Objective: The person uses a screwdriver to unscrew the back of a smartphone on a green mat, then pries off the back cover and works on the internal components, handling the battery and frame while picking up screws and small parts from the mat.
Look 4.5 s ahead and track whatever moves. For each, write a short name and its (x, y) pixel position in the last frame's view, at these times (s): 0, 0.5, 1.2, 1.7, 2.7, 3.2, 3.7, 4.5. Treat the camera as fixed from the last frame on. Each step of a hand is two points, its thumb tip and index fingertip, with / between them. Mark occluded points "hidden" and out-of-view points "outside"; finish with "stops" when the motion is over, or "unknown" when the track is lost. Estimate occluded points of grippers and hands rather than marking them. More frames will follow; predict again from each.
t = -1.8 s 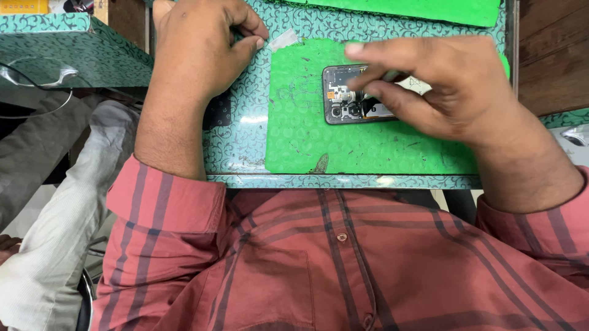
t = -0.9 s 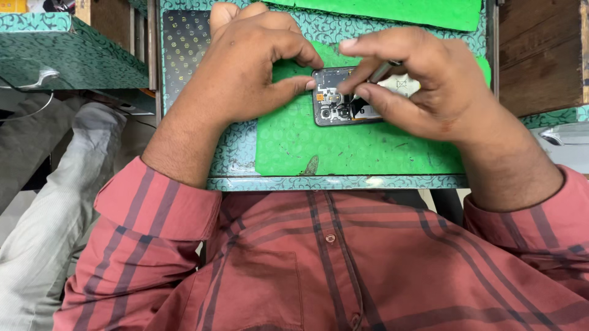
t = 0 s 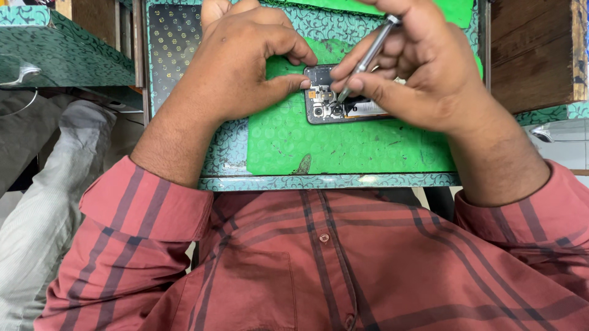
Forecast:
silver precision screwdriver: (366, 60) (353, 81) (344, 91) (347, 94) (369, 66) (359, 94) stops
left hand: (299, 89)/(301, 67) (298, 87)/(300, 69) (307, 80)/(297, 65) (297, 86)/(296, 64) (292, 89)/(298, 69) (295, 86)/(295, 67) (300, 87)/(302, 65) (312, 122)/(323, 61)
right hand: (358, 80)/(364, 0) (343, 101)/(333, 39) (338, 95)/(324, 67) (346, 99)/(325, 61) (354, 88)/(353, 34) (351, 107)/(332, 72) (339, 112)/(337, 70) (344, 106)/(340, 65)

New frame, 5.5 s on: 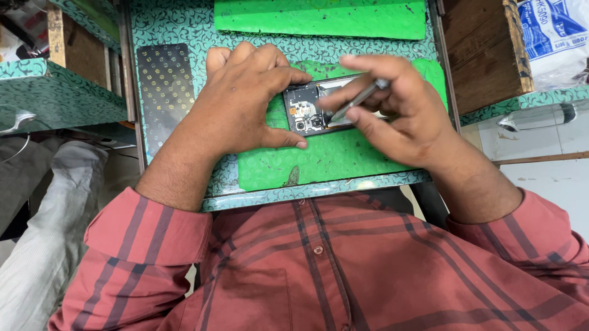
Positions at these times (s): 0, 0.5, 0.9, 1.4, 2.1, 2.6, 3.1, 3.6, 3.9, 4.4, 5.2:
smartphone with back cover removed: (339, 105) (339, 105) (339, 105) (339, 105) (339, 105) (332, 112) (322, 107) (326, 33) (333, 24) (330, 28) (323, 33)
silver precision screwdriver: (357, 100) (428, 46) (365, 71) (437, 56) (404, 83) (404, 94) hidden hidden hidden hidden hidden
left hand: (300, 151)/(307, 81) (291, 148)/(302, 84) (314, 125)/(306, 112) (197, 61)/(194, 55) (227, 76)/(218, 60) (297, 153)/(306, 50) (273, 143)/outside (263, 58)/(245, 4) (313, 80)/(281, 63) (302, 73)/(289, 87) (218, 65)/(206, 64)
right hand: (358, 116)/(356, 69) (423, 44)/(451, 13) (360, 72)/(379, 35) (415, 61)/(429, 31) (399, 86)/(396, 63) (405, 74)/(404, 59) (361, 57)/(325, 81) (375, 1)/(301, 15) (379, 3)/(312, 11) (373, 13)/(305, 15) (361, 16)/(296, 18)

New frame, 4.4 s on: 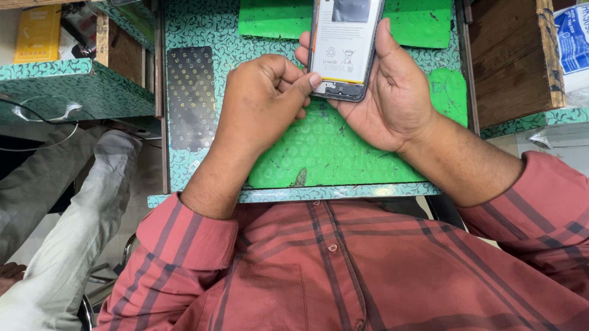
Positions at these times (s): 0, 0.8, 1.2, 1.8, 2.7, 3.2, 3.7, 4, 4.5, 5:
smartphone with back cover removed: (345, 35) (338, 40) (339, 44) (305, 65) (303, 73) (341, 48) (352, 43) (351, 43) (349, 45) (341, 52)
left hand: (318, 77)/(305, 90) (240, 67)/(230, 66) (233, 78)/(220, 84) (216, 26)/outside (228, 32)/(272, 3) (205, 5)/(230, 25) (257, 33)/(257, 32) (255, 41)/(259, 39) (233, 73)/(267, 51) (227, 65)/(254, 29)
right hand: (391, 20)/(324, 22) (379, 23)/(315, 24) (385, 19)/(317, 26) (319, 95)/(310, 50) (312, 112)/(304, 64) (373, 39)/(339, 26) (398, 12)/(331, 20) (398, 11)/(333, 18) (395, 13)/(328, 26) (390, 16)/(322, 35)

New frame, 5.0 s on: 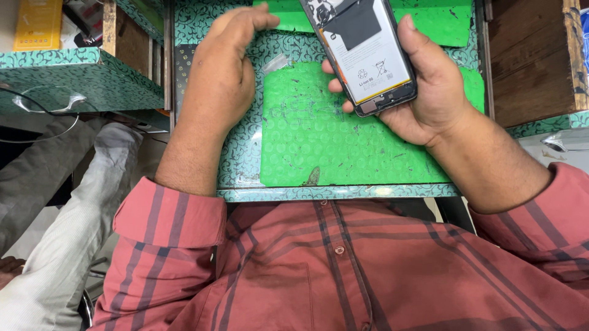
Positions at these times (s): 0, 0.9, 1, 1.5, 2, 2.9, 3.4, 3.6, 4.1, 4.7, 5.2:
smartphone with back cover removed: (357, 48) (305, 63) (296, 65) (301, 61) (310, 65) (328, 77) (337, 84) (333, 84) (330, 84) (341, 92) (330, 85)
thin grey pry blade: (276, 63) (276, 63) (276, 63) (276, 63) (273, 61) (368, 11) (340, 36) (343, 48) (335, 54) stops
left hand: (237, 59)/(268, 22) (246, 25)/(259, 15) (231, 18)/(243, 10) (239, 20)/(246, 10) (250, 27)/(265, 13) (293, 46)/(297, 39) (315, 72)/(311, 61) (315, 72)/(311, 60) (314, 73)/(310, 59) (315, 74)/(311, 65) (310, 69)/(309, 58)
right hand: (413, 12)/(338, 29) (387, 32)/(348, 37) (349, 63)/(334, 50) (280, 68)/(291, 48) (278, 59)/(274, 33) (363, 5)/(364, 9) (348, 55)/(362, 32) (347, 62)/(361, 44) (340, 69)/(362, 66) (345, 59)/(359, 48) (339, 67)/(359, 65)

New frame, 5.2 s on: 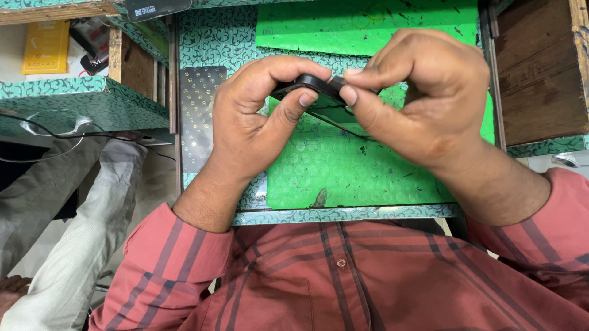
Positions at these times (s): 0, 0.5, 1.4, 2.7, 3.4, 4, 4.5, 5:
smartphone with back cover removed: (336, 107) (350, 117) (344, 123) (341, 74) (341, 81) (342, 87) (336, 91) (341, 89)
left hand: (316, 92)/(315, 81) (321, 97)/(317, 88) (310, 93)/(316, 84) (286, 62)/(289, 54) (285, 64)/(288, 60) (288, 66)/(293, 63) (283, 69)/(283, 65) (287, 59)/(288, 54)
right hand: (345, 90)/(366, 87) (353, 93)/(361, 81) (345, 95)/(348, 76) (333, 72)/(342, 57) (341, 82)/(339, 54) (334, 76)/(328, 49) (330, 92)/(338, 67) (340, 71)/(324, 49)

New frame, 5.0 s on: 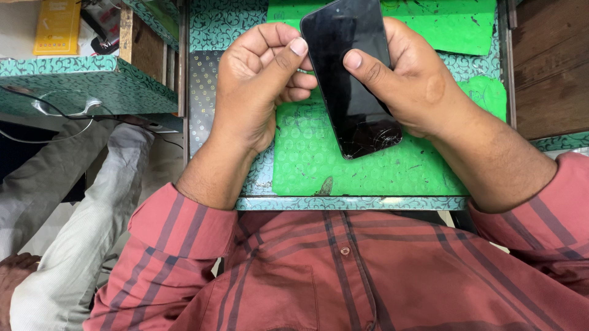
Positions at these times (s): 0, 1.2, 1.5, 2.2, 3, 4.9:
left hand: (298, 45)/(298, 40) (294, 53)/(316, 46) (288, 39)/(295, 42) (296, 50)/(297, 41) (298, 52)/(305, 45) (6, 92)/outside
right hand: (350, 58)/(335, 36) (343, 71)/(336, 53) (344, 64)/(332, 44) (341, 64)/(331, 49) (348, 55)/(332, 48) (343, 64)/(331, 63)

